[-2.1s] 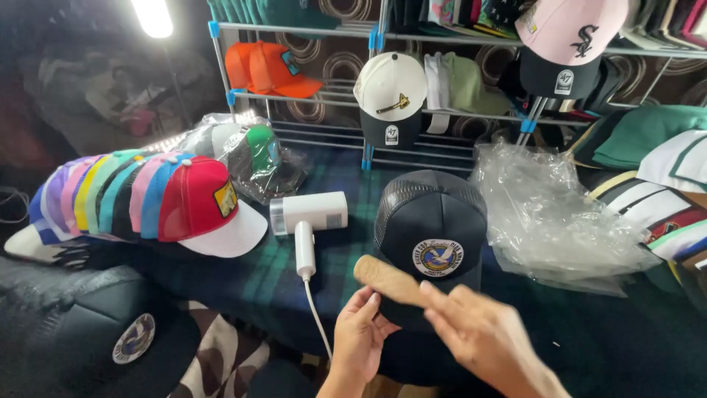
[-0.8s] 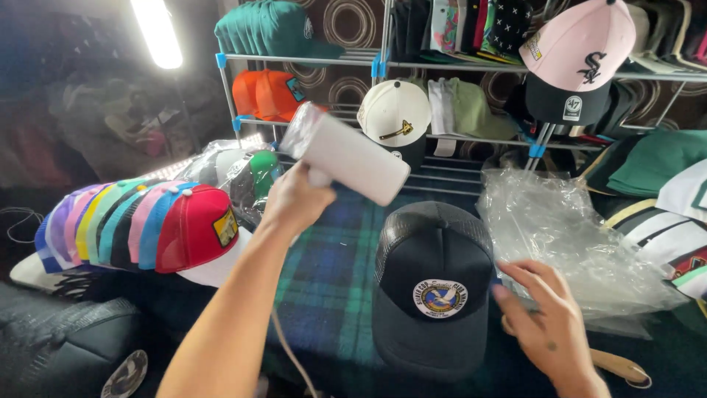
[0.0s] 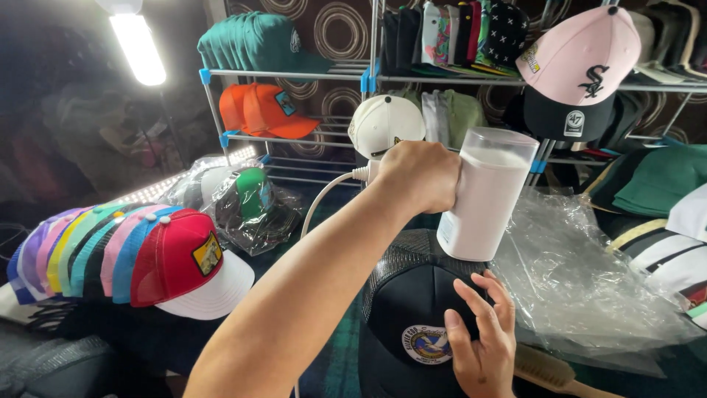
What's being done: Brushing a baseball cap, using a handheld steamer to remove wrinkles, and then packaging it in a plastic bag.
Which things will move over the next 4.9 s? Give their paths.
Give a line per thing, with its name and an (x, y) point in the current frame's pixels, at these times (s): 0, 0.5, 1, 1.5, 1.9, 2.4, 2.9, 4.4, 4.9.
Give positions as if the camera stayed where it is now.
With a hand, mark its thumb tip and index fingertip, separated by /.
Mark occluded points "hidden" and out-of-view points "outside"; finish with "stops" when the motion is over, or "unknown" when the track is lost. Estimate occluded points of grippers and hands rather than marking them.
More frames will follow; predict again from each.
white handheld steamer: (484, 196) (427, 187) (395, 189) (392, 189) (466, 189) (368, 208) (335, 226) (323, 229) (383, 187)
left hand: (441, 187)/(445, 182) (390, 189)/(391, 171) (371, 201)/(359, 196) (357, 196)/(354, 196) (425, 182)/(422, 184) (329, 221)/(325, 217) (325, 267)/(312, 256) (306, 268)/(296, 244) (354, 202)/(352, 194)
right hand: (453, 314)/(459, 285) (452, 313)/(453, 283) (450, 310)/(454, 284) (451, 313)/(454, 285) (452, 316)/(455, 287) (453, 315)/(456, 287) (447, 320)/(459, 281) (449, 299)/(452, 270) (450, 300)/(455, 269)

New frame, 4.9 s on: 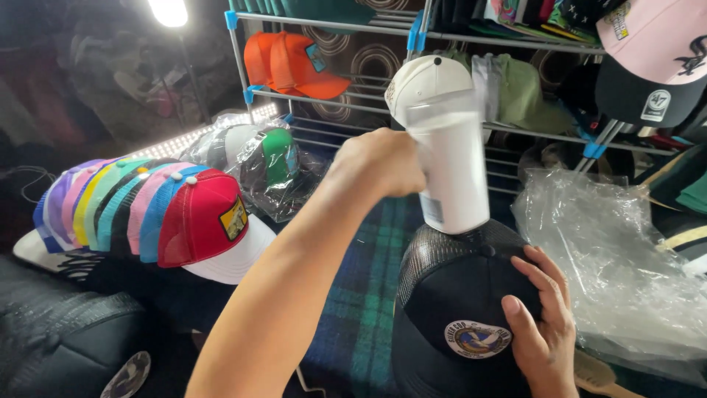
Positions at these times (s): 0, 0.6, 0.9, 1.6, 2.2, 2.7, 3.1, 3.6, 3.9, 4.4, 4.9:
white handheld steamer: (451, 166) (351, 233) (473, 165) (600, 161) (641, 233) (611, 219) (545, 182) (555, 180) (598, 261) (594, 214) (618, 315)
left hand: (411, 180)/(404, 169) (336, 265)/(330, 260) (419, 170)/(421, 174) (576, 226)/(551, 210) (551, 300)/(544, 288) (484, 281)/(474, 251) (479, 280)/(473, 251) (475, 281)/(472, 253) (472, 279)/(471, 252) (464, 254)/(456, 264) (459, 249)/(459, 225)
right hand: (510, 296)/(514, 262) (511, 298)/(514, 264) (507, 295)/(511, 261) (594, 214)/(544, 219) (672, 303)/(619, 280) (636, 263)/(620, 219) (574, 211)/(572, 192) (581, 191)/(587, 211) (631, 281)/(621, 307) (613, 254)/(614, 219) (625, 343)/(605, 350)

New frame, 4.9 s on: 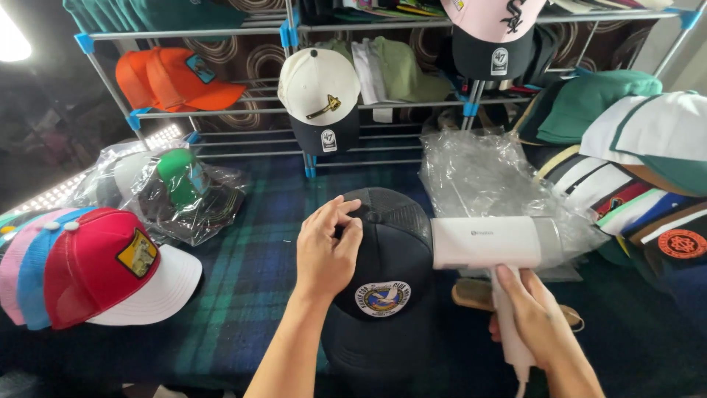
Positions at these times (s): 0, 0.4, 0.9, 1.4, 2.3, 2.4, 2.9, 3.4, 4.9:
white handheld steamer: (497, 243) (492, 226) (467, 166) (406, 140) (484, 175) (488, 181) (506, 243) (388, 148) (485, 180)
left hand: (354, 223)/(353, 202) (353, 224)/(356, 232) (353, 235)/(354, 231) (353, 241)/(353, 225) (352, 241)/(352, 226) (352, 241)/(351, 225) (350, 242)/(350, 225) (349, 243)/(349, 225) (344, 253)/(340, 229)
right hand: (503, 265)/(496, 276) (500, 248)/(492, 260) (481, 196)/(491, 173) (427, 142)/(434, 156) (493, 204)/(497, 187) (496, 211)/(502, 195) (506, 317)/(506, 272) (403, 163)/(421, 130) (502, 204)/(517, 191)

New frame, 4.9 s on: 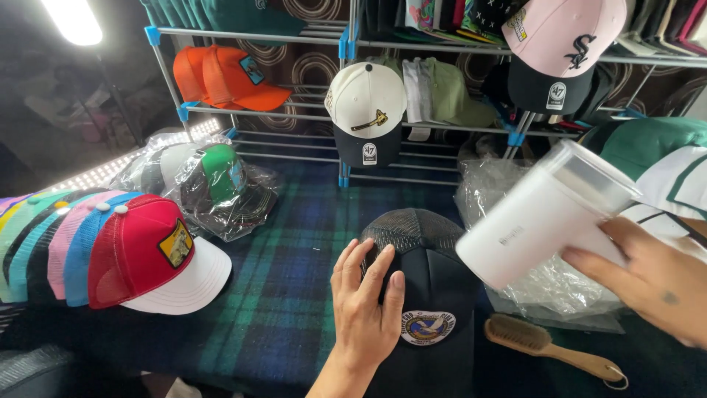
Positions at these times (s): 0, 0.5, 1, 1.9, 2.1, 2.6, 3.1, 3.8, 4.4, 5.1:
white handheld steamer: (545, 217) (438, 219) (397, 169) (449, 158) (411, 154) (308, 215) (304, 265) (357, 355) (387, 252) (365, 333)
left hand: (397, 276)/(392, 249) (456, 310)/(412, 258) (375, 192)/(362, 189) (409, 162)/(407, 152) (376, 167)/(377, 156) (294, 246)/(292, 245) (293, 312)/(276, 318) (363, 367)/(340, 353) (368, 307)/(339, 298) (371, 362)/(328, 326)
right hand: (564, 245)/(577, 232) (441, 306)/(442, 272) (417, 304)/(417, 275) (411, 299)/(418, 278) (408, 298)/(418, 275) (417, 306)/(421, 277) (432, 242)/(417, 225) (422, 227)/(408, 220) (443, 237)/(423, 230) (432, 225)/(408, 219)

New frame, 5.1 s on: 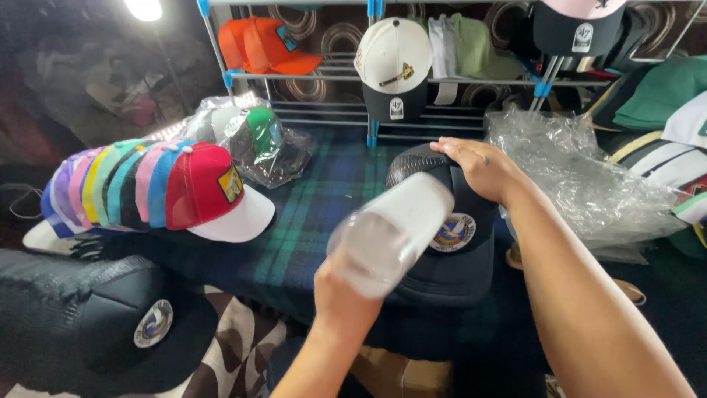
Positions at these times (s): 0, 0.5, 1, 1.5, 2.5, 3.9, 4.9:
white handheld steamer: (391, 232) (403, 168) (396, 203) (536, 199) (565, 244) (515, 147) (442, 289)
left hand: (396, 258)/(360, 225) (379, 212)/(369, 211) (387, 217)/(375, 219) (506, 234)/(449, 176) (417, 172)/(417, 154) (390, 244)/(389, 245) (385, 245)/(389, 254)
right hand: (451, 145)/(430, 149) (457, 145)/(441, 151) (461, 142)/(437, 149) (516, 267)/(503, 243) (542, 288)/(540, 268) (488, 194)/(497, 194) (483, 326)/(476, 290)

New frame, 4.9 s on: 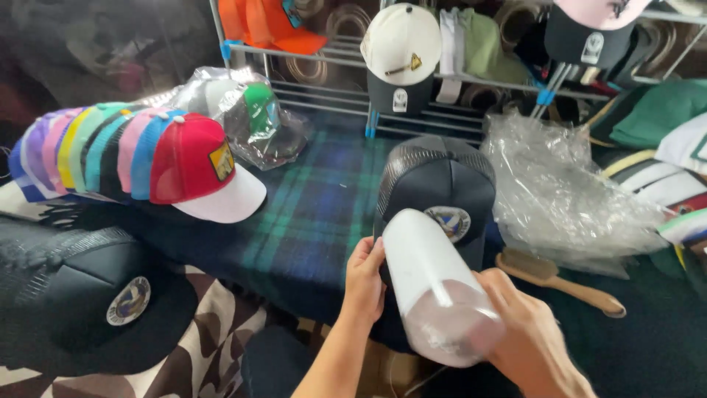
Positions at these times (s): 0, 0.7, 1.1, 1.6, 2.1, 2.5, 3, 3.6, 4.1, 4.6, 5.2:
white handheld steamer: (435, 287) (371, 241) (423, 285) (546, 266) (398, 237) (405, 245) (579, 277) (525, 150) (521, 272) (508, 134) (568, 139)
left hand: (382, 239)/(385, 249) (360, 249)/(376, 241) (367, 241)/(375, 250) (377, 246)/(383, 250) (333, 244)/(381, 237) (348, 238)/(383, 229) (380, 246)/(382, 255) (378, 248)/(383, 250) (379, 244)/(381, 249) (379, 245)/(380, 250) (438, 174)/(430, 155)
right hand: (473, 327)/(468, 291) (378, 277)/(412, 263) (442, 322)/(444, 276) (545, 303)/(556, 287) (398, 279)/(420, 251) (407, 285)/(418, 249) (568, 302)/(574, 295) (504, 200)/(525, 171) (510, 310)/(497, 298) (486, 183)/(514, 147) (566, 168)/(573, 148)

